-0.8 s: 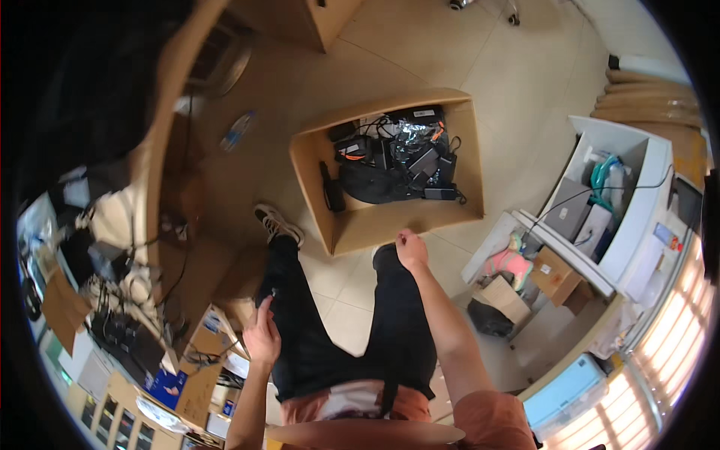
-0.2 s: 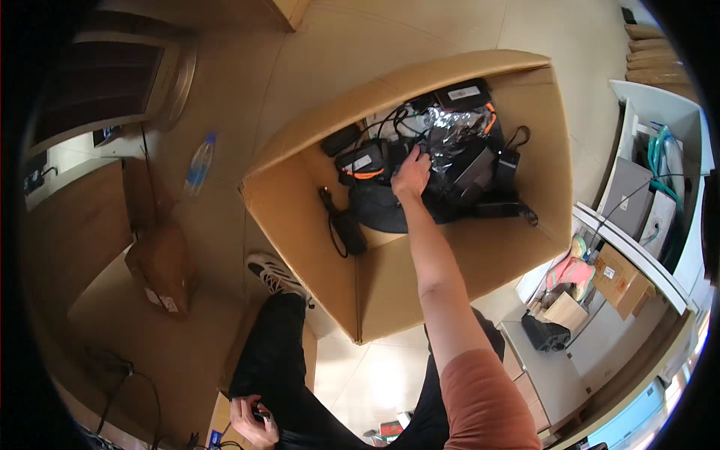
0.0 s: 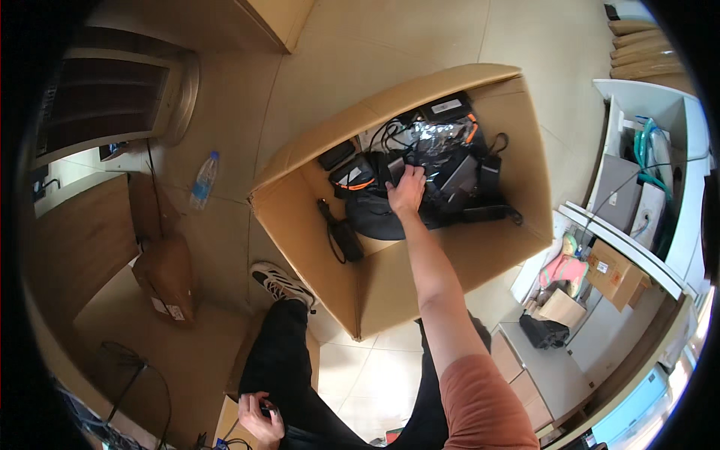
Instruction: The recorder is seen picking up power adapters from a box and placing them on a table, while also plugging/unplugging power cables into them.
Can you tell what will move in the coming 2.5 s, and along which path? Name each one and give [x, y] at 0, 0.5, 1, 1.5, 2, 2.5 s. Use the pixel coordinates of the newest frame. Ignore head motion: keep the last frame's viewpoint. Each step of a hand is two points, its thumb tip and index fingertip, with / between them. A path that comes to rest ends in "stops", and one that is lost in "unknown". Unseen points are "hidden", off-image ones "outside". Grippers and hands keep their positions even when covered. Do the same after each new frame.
dark gray power bank with strap: [397, 171] [427, 361] hidden hidden hidden hidden
small black connector plug: [267, 406] outside hidden hidden hidden hidden
left hand: [272, 405]/[266, 399] outside/[278, 439] unknown
right hand: [391, 186]/[408, 168] [439, 404]/[462, 342] unknown

